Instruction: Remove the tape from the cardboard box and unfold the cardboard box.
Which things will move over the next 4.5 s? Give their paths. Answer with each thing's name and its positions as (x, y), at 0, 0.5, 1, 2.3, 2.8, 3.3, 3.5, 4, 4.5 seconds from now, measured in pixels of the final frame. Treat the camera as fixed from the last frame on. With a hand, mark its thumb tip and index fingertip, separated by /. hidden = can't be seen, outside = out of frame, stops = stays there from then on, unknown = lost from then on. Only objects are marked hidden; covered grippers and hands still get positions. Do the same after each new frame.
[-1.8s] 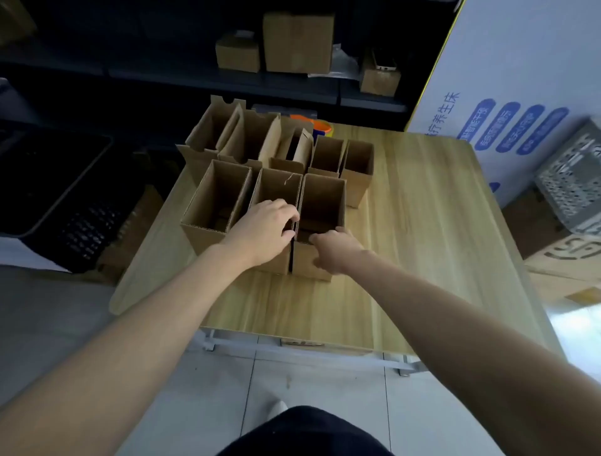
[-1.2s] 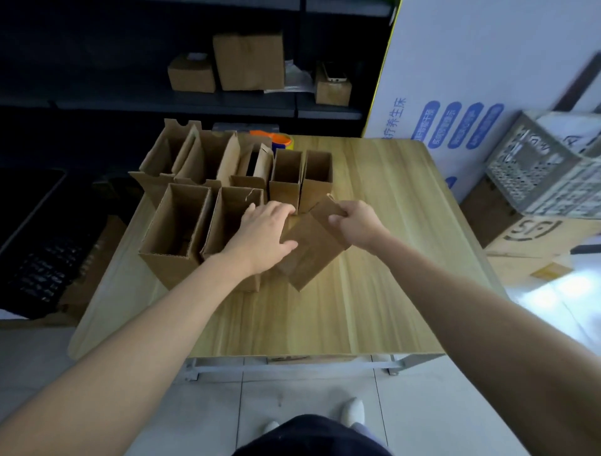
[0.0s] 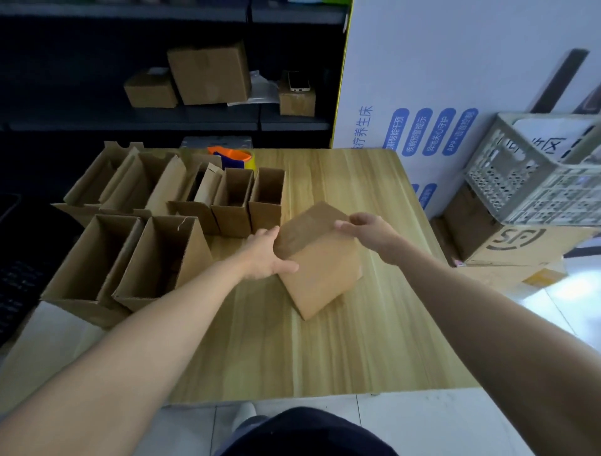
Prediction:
larger brown cardboard box: (319, 259) (327, 271) (318, 279) (345, 279) (342, 276) (340, 274) (340, 276) (323, 261) (312, 248)
strip of clear packing tape: hidden (326, 311) (307, 290) (341, 258) (339, 257) (323, 249) (311, 248) (306, 238) (280, 228)
left hand: (299, 264)/(276, 223) (293, 243)/(276, 218) (297, 281)/(294, 250) (337, 261)/(334, 242) (332, 256)/(331, 255) (317, 240)/(319, 242) (299, 234)/(302, 234) (289, 220)/(290, 214) (261, 219)/(264, 217)
right hand: (334, 221)/(345, 220) (357, 237)/(359, 244) (350, 248)/(347, 252) (343, 287)/(357, 232) (337, 285)/(344, 234) (336, 289)/(339, 233) (337, 289)/(338, 235) (306, 271)/(308, 204) (330, 264)/(341, 204)

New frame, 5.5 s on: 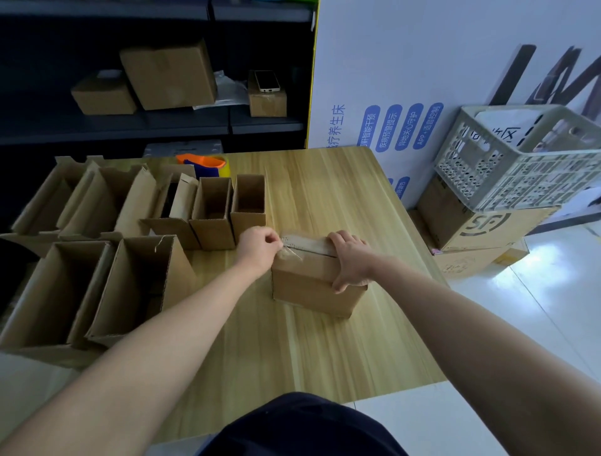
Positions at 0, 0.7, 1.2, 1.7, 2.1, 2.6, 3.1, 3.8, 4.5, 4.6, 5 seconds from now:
larger brown cardboard box: (316, 275) (320, 277) (319, 276) (319, 277) (313, 273) (318, 272) (316, 276) (329, 280) stops
strip of clear packing tape: (292, 250) (280, 254) (287, 248) (282, 255) (277, 251) (260, 236) (270, 264) (283, 302) (278, 301) stops
left hand: (279, 241)/(281, 246) (264, 255)/(278, 252) (265, 213)/(259, 194) (278, 256)/(278, 254) (269, 249)/(276, 244) (301, 259)/(306, 238) (312, 287)/(322, 232) (283, 236)/(289, 229) (284, 269)/(285, 258) (288, 267)/(289, 257) (293, 264)/(295, 263)
right hand: (331, 292)/(328, 236) (337, 294)/(326, 238) (335, 293)/(327, 238) (335, 295)/(327, 237) (332, 288)/(344, 228) (338, 287)/(350, 232) (337, 293)/(352, 229) (329, 294)/(318, 232) (325, 298)/(317, 235) stops

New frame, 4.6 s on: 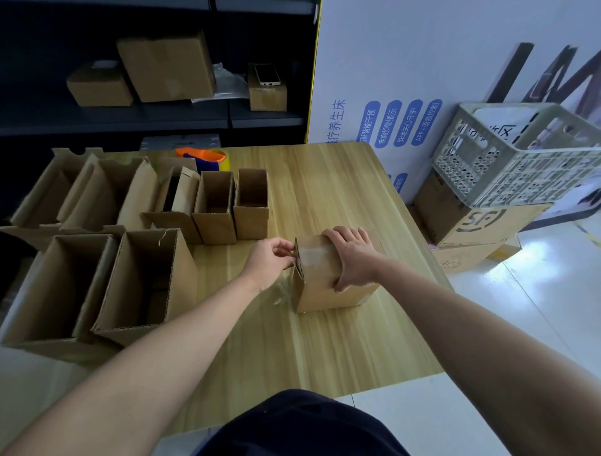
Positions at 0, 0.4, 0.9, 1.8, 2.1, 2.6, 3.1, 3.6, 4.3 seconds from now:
strip of clear packing tape: (283, 295) (284, 292) (283, 293) (282, 287) (281, 287) (282, 281) (282, 284) stops
left hand: (293, 261)/(294, 251) (298, 258)/(300, 257) (299, 255)/(301, 256) (297, 250)/(299, 251) (295, 251)/(296, 252) (294, 251)/(296, 251) (293, 252)/(295, 253) (293, 250)/(294, 247) (290, 257)/(293, 257)

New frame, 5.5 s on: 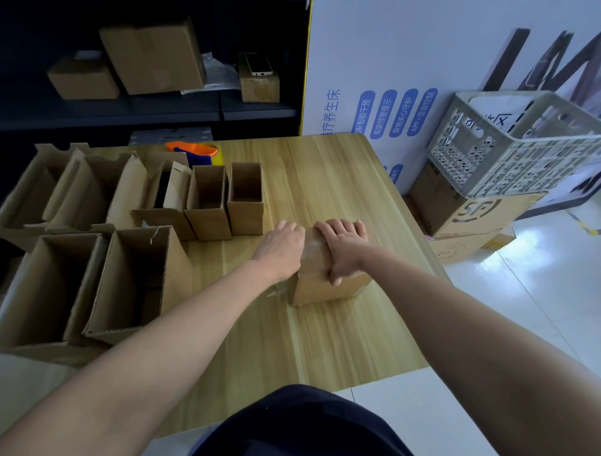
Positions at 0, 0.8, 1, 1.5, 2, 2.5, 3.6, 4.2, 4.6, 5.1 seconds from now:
larger brown cardboard box: (327, 267) (326, 263) (307, 240) (310, 254) (306, 263) (306, 263) (300, 247) (327, 235) (329, 239) (334, 239)
strip of clear packing tape: (280, 290) (277, 278) (266, 211) (252, 224) (266, 230) (257, 233) (252, 217) (248, 225) (271, 295) (265, 294)
left hand: (298, 239)/(301, 240) (285, 228)/(282, 225) (254, 205)/(257, 203) (300, 233)/(294, 228) (253, 201)/(252, 205) (244, 210)/(231, 225) (234, 217)/(234, 216) (240, 226)/(240, 223) (259, 301)/(268, 300) (260, 300)/(259, 301)
right hand: (330, 284)/(315, 223) (329, 278)/(318, 218) (328, 262)/(329, 199) (329, 266)/(327, 196) (319, 280)/(317, 227) (318, 280)/(317, 228) (296, 255)/(307, 196) (326, 245)/(341, 186) (328, 255)/(338, 194) (322, 259)/(328, 196)

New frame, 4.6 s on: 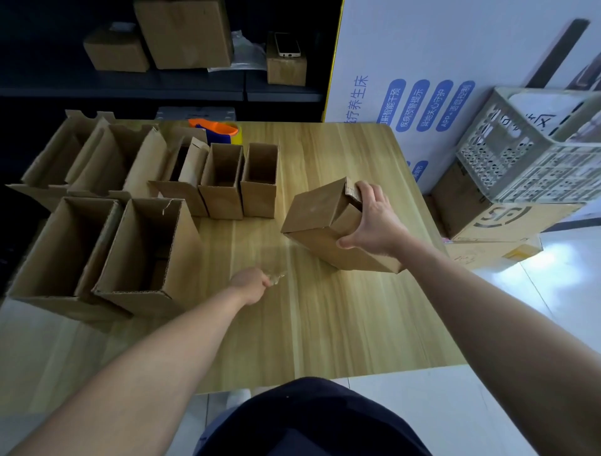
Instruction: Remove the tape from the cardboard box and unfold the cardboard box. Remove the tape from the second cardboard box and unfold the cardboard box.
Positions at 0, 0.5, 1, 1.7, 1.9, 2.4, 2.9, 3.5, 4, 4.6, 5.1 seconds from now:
larger brown cardboard box: (338, 228) (344, 228) (344, 239) (347, 238) (353, 236) (350, 236) (352, 234) (353, 261) (358, 270) (359, 243) (359, 206)
strip of clear packing tape: (275, 278) (268, 275) (261, 281) stops
left hand: (263, 283)/(272, 283) (264, 281)/(263, 283) (253, 281)/(249, 289) (316, 228)/(302, 219) (327, 234)/(306, 213) (326, 218)/(306, 222) (306, 197)/(309, 213) (322, 232)/(317, 229) (327, 264)/(307, 239) (322, 275)/(336, 244) (319, 218)/(337, 203)
right hand: (335, 243)/(352, 182) (328, 247)/(341, 183) (321, 265)/(320, 204) (356, 231)/(368, 212) (363, 203)/(372, 219) (354, 222)/(393, 205) (363, 227)/(390, 213) (373, 244)/(377, 238) (380, 278)/(396, 251) (378, 279)/(375, 239) (372, 241)/(374, 209)

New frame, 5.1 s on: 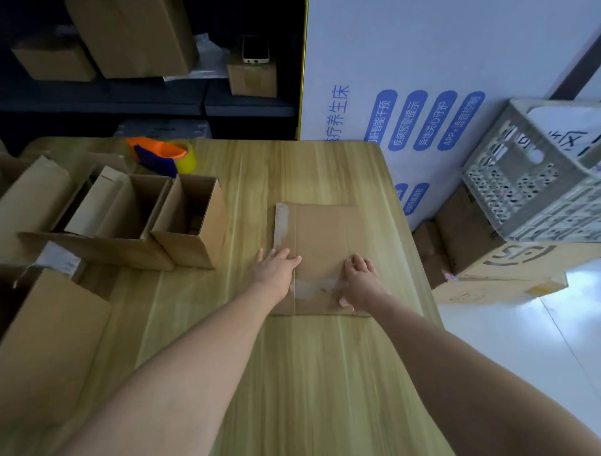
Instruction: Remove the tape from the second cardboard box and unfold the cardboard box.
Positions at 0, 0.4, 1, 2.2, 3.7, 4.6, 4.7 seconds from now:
larger brown cardboard box: (321, 259) (304, 256) stops
small brown cardboard box: (192, 221) (192, 221) (197, 208) (269, 318) (252, 326) (239, 342) (239, 341)
short piece of clear tape: hidden hidden hidden hidden (211, 308) (216, 331) (220, 329)
left hand: (272, 271)/(299, 249) (236, 249)/(252, 230) (122, 230)/(122, 202) (244, 299)/(237, 286) (216, 286)/(202, 292) (210, 304)/(208, 292) (217, 301)/(212, 290)
right hand: (341, 301)/(348, 256) (282, 246)/(282, 229) (185, 204)/(195, 204) (251, 340)/(274, 264) (244, 352)/(275, 283) (240, 376)/(262, 282) (225, 385)/(255, 286)

